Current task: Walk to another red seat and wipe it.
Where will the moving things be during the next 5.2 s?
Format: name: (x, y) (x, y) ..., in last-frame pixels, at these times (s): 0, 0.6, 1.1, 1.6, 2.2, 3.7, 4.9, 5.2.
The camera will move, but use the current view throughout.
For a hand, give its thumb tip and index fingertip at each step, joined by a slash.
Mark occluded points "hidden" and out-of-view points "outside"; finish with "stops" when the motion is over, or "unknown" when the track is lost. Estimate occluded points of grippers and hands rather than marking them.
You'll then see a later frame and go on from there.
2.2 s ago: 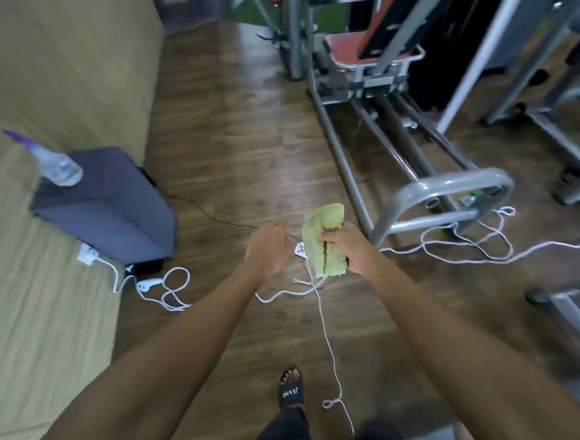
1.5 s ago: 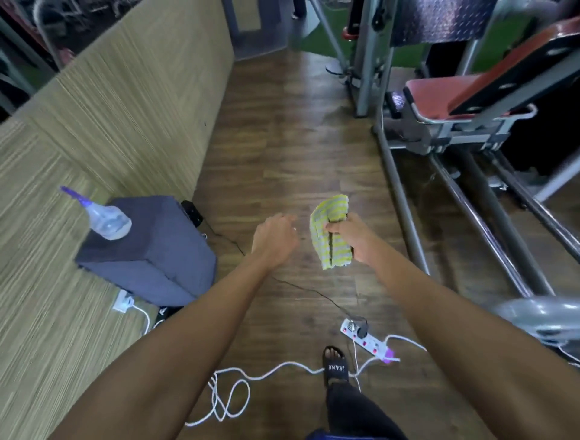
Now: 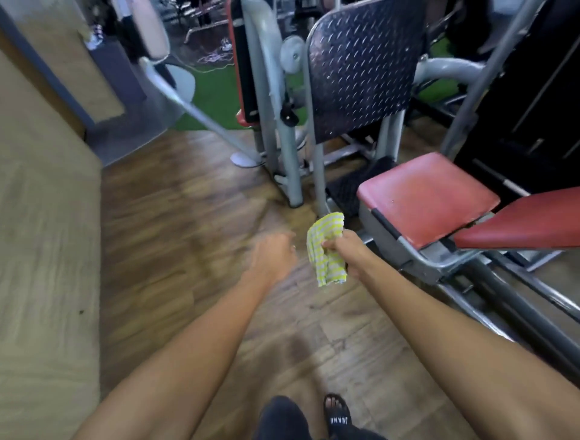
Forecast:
yellow and grey striped cloth: (326, 249) (381, 171) (432, 203) (420, 224) (413, 224) (474, 181) (422, 206) (416, 210)
left hand: (291, 241)/(294, 232) (360, 155)/(368, 153) (409, 178)/(416, 178) (407, 201)/(416, 195) (411, 200)/(417, 194) (435, 184)/(438, 175) (432, 180)/(438, 174) (423, 183)/(429, 178)
right hand: (324, 243)/(318, 235) (382, 169)/(380, 166) (433, 202)/(431, 199) (408, 228)/(418, 216) (401, 222)/(409, 216) (462, 178)/(473, 175) (410, 204)/(419, 198) (403, 206)/(414, 205)

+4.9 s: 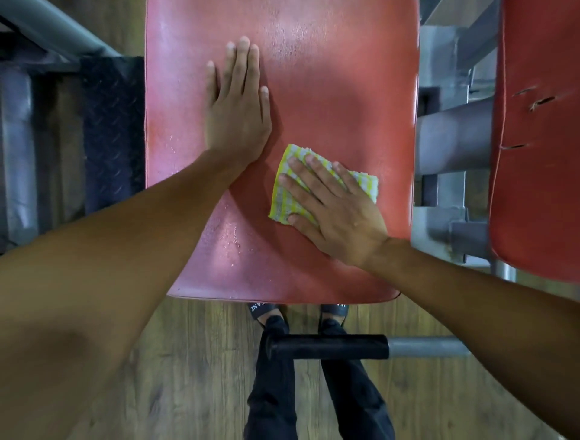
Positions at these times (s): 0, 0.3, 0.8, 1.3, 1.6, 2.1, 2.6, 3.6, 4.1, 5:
yellow and grey striped cloth: (319, 189) (318, 209) (313, 216) (302, 230) (249, 238) (176, 216) (189, 150) (270, 78) (259, 11) (184, 87)
left hand: (259, 85)/(247, 46) (264, 133)/(255, 97) (326, 204)/(292, 181) (324, 221)/(295, 190) (274, 231)/(257, 194) (198, 203)/(173, 167) (210, 137)/(178, 105) (301, 66)/(274, 27) outside (199, 60)/(150, 49)
right hand: (296, 212)/(290, 172) (289, 231)/(297, 195) (371, 173)/(367, 142) (359, 174)/(361, 145) (349, 173)/(359, 143) (349, 172)/(360, 143) (348, 166)/(356, 145) (363, 67)/(378, 33) (339, 17)/outside (337, 16)/outside

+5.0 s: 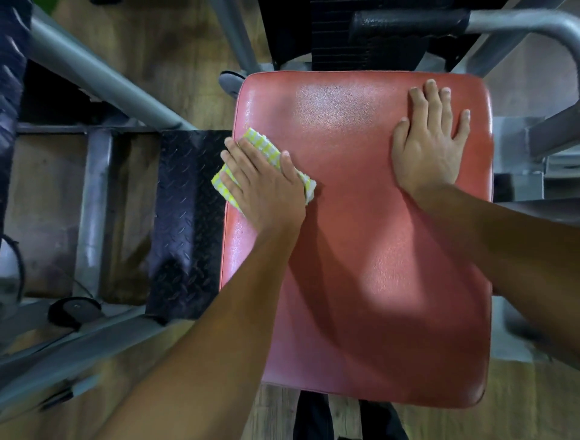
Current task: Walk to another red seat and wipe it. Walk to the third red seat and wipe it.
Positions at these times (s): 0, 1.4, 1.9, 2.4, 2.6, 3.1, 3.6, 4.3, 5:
yellow and grey striped cloth: (263, 177) (320, 305) (326, 302) outside hidden hidden hidden hidden hidden
left hand: (280, 156)/(237, 146) (245, 333)/(237, 297) (246, 334)/(238, 297) outside/(85, 426) unknown
right hand: (412, 120)/(423, 88) (292, 336)/(309, 288) (311, 318)/(301, 275) outside unknown

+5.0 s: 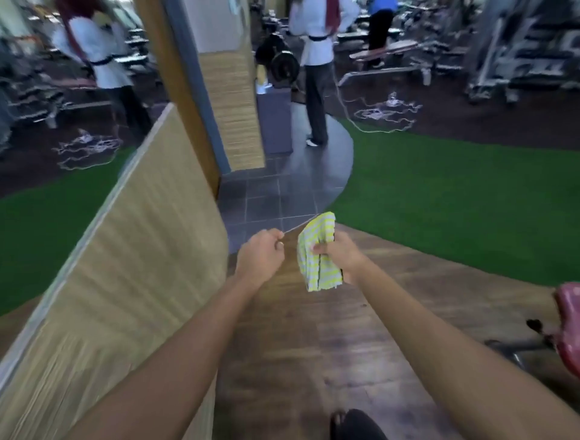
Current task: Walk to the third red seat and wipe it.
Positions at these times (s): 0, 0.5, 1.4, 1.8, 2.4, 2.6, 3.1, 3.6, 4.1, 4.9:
yellow and grey striped cloth: (319, 252) (394, 164) (548, 225) outside outside outside outside outside outside outside
left hand: (276, 245)/(282, 239) (373, 145)/(377, 144) (546, 193)/(547, 199) outside outside stops
right hand: (313, 251)/(308, 239) (392, 161)/(392, 155) (546, 223)/(552, 219) outside (575, 333)/outside outside outside outside outside outside

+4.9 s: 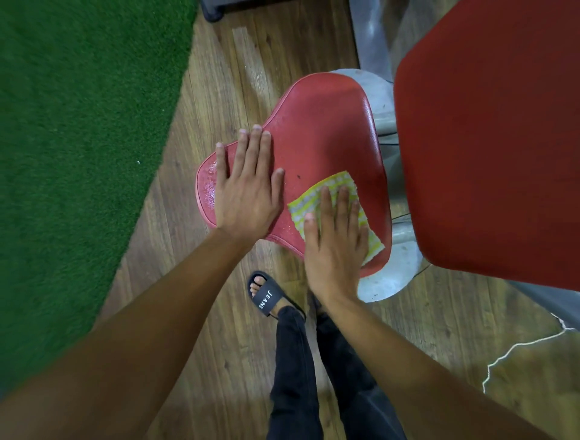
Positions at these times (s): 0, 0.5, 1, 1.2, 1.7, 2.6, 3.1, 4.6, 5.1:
yellow and grey striped cloth: (335, 220) (331, 222) (296, 202) (300, 203) (240, 201) (295, 112) (324, 121) (324, 173) (333, 179)
left hand: (276, 168)/(260, 135) (365, 218)/(336, 189) (326, 202)/(307, 171) (324, 199)/(304, 168) (262, 191)/(229, 166) (330, 104)/(301, 74) (353, 120)/(341, 85) (256, 182)/(243, 152) (230, 168)/(214, 133)
right hand: (319, 214)/(330, 188) (387, 185)/(368, 174) (352, 175)/(353, 152) (349, 175)/(357, 149) (349, 176)/(358, 148) (350, 177)/(360, 149) (358, 171)/(370, 147) (321, 175)/(329, 143) (331, 154)/(307, 154)

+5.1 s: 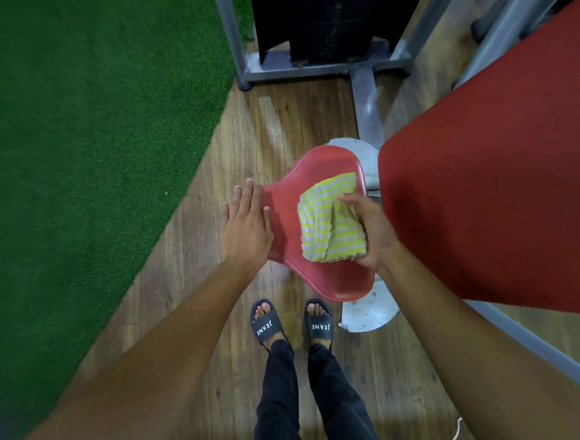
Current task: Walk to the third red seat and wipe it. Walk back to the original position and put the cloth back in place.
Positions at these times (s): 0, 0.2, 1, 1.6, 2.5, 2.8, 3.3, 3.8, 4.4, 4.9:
yellow and grey striped cloth: (332, 220) (301, 217) outside hidden hidden hidden hidden hidden hidden outside
left hand: (263, 206)/(253, 182) (231, 209)/(220, 184) outside unknown
right hand: (331, 203)/(316, 202) (289, 214)/(286, 199) outside unknown

